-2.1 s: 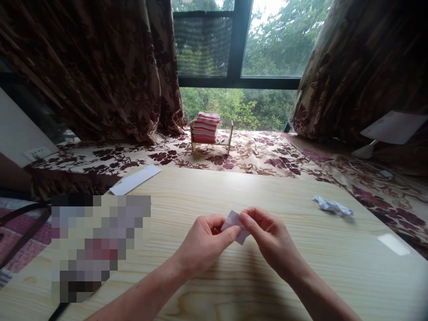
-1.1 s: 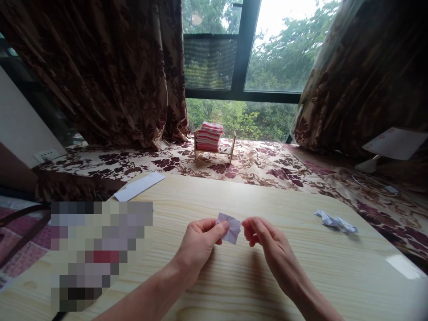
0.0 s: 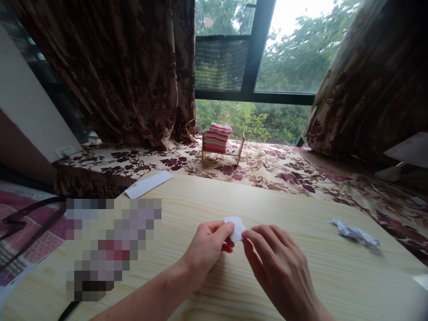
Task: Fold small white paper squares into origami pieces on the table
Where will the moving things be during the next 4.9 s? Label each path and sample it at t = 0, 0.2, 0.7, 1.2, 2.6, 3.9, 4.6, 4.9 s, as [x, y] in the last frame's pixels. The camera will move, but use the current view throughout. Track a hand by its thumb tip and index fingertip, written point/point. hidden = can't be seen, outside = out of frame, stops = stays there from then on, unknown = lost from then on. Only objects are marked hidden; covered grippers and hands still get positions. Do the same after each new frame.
folded white paper origami piece: [234, 228] [234, 226] [238, 228] [239, 228] [241, 228] [239, 229] [239, 233] [240, 239]
left hand: [237, 221]/[240, 238] [233, 222]/[234, 236] [241, 225]/[241, 241] [243, 230]/[237, 250] [245, 239]/[239, 253] [248, 240]/[250, 249] [241, 225]/[244, 230] [244, 232]/[249, 238]
right hand: [250, 239]/[242, 235] [256, 240]/[246, 228] [252, 245]/[238, 242] [251, 243]/[240, 244] [248, 234]/[249, 245] [244, 234]/[247, 250] [245, 234]/[248, 252] [248, 234]/[247, 236]

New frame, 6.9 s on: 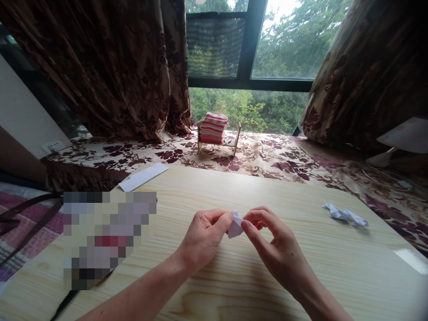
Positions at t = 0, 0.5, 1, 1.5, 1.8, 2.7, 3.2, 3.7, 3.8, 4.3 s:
folded white paper origami piece: [235, 225] [234, 223] [237, 228] [235, 219] [234, 217] [239, 219] [240, 218] [237, 215] [236, 212] [242, 214]
left hand: [234, 212]/[235, 235] [242, 220]/[244, 226] [237, 218]/[233, 231] [233, 212]/[235, 218] [234, 215]/[235, 222] [238, 220]/[239, 234] [237, 224]/[236, 244] [234, 217]/[236, 232] [232, 214]/[233, 230] [239, 218]/[241, 233]
right hand: [243, 222]/[244, 228] [244, 224]/[243, 228] [253, 219]/[247, 219] [243, 228]/[233, 220] [244, 228]/[234, 222] [246, 224]/[241, 227] [246, 223]/[244, 225] [247, 220]/[248, 217] [248, 219]/[253, 208] [244, 219]/[245, 214]

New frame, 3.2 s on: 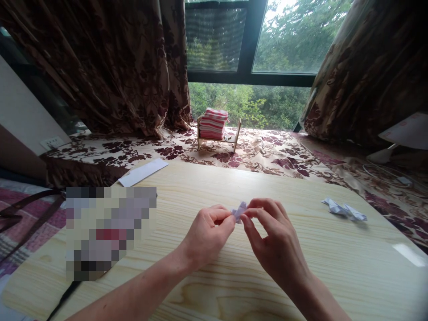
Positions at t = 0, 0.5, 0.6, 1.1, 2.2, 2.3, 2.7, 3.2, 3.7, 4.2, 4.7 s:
folded white paper origami piece: [239, 212] [237, 209] [236, 206] [242, 208] [239, 216] [237, 214] [243, 218] [242, 227] [238, 230] [242, 226] [235, 217]
left hand: [237, 218]/[235, 237] [233, 211]/[235, 226] [231, 208]/[233, 223] [238, 212]/[241, 226] [239, 220]/[230, 232] [237, 219]/[227, 232] [238, 218]/[234, 228] [238, 217]/[239, 228] [239, 219]/[231, 230] [240, 214]/[238, 226] [234, 206]/[234, 215]
right hand: [245, 217]/[243, 218] [247, 214]/[248, 211] [248, 213]/[252, 202] [243, 212]/[244, 209] [243, 215]/[246, 230] [243, 216]/[243, 220] [247, 214]/[243, 219] [243, 219]/[239, 225] [236, 224]/[240, 247] [238, 220]/[242, 240] [249, 216]/[242, 210]

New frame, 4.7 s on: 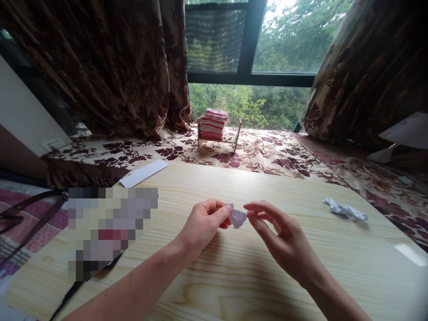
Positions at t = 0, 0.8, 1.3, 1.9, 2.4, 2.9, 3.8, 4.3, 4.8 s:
folded white paper origami piece: [236, 217] [231, 210] [230, 210] [232, 209] [230, 209] [232, 208] stops
left hand: [235, 206]/[235, 215] [242, 211]/[240, 221] [241, 210]/[239, 218] [242, 210]/[242, 216] [241, 210]/[241, 214] [240, 209]/[242, 213] [244, 212]/[246, 214] [238, 208]/[240, 212] [241, 211]/[242, 215]
right hand: [250, 216]/[243, 210] [242, 227]/[234, 229] [240, 225]/[234, 227] [238, 219]/[236, 225] [239, 222]/[236, 227] [245, 214]/[243, 218] [238, 220]/[239, 226] [245, 212]/[244, 228] [236, 215]/[240, 232]

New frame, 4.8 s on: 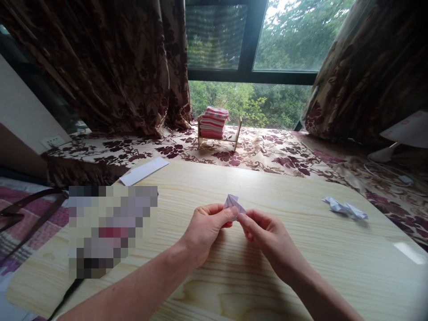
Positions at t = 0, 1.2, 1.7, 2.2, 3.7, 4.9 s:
folded white paper origami piece: [234, 206] [236, 209] [237, 210] [245, 214] [248, 207] [243, 217]
left hand: [242, 209]/[242, 213] [241, 210]/[240, 217] [243, 213]/[242, 219] [236, 209]/[240, 202] [234, 207]/[236, 206] [229, 199]/[232, 204]
right hand: [236, 214]/[240, 230] [240, 212]/[243, 228] [249, 208]/[244, 213] [251, 207]/[250, 220] [257, 206]/[253, 214] [251, 210]/[248, 221]

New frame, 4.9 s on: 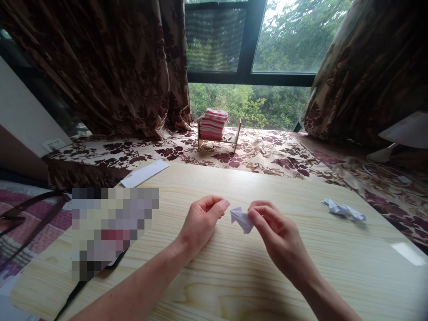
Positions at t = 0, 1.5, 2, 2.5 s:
folded white paper origami piece: [242, 219] [359, 206] [355, 209] [355, 209]
right hand: [250, 213]/[247, 224] [375, 199]/[376, 199] [368, 215]/[369, 212] [369, 214]/[364, 216]

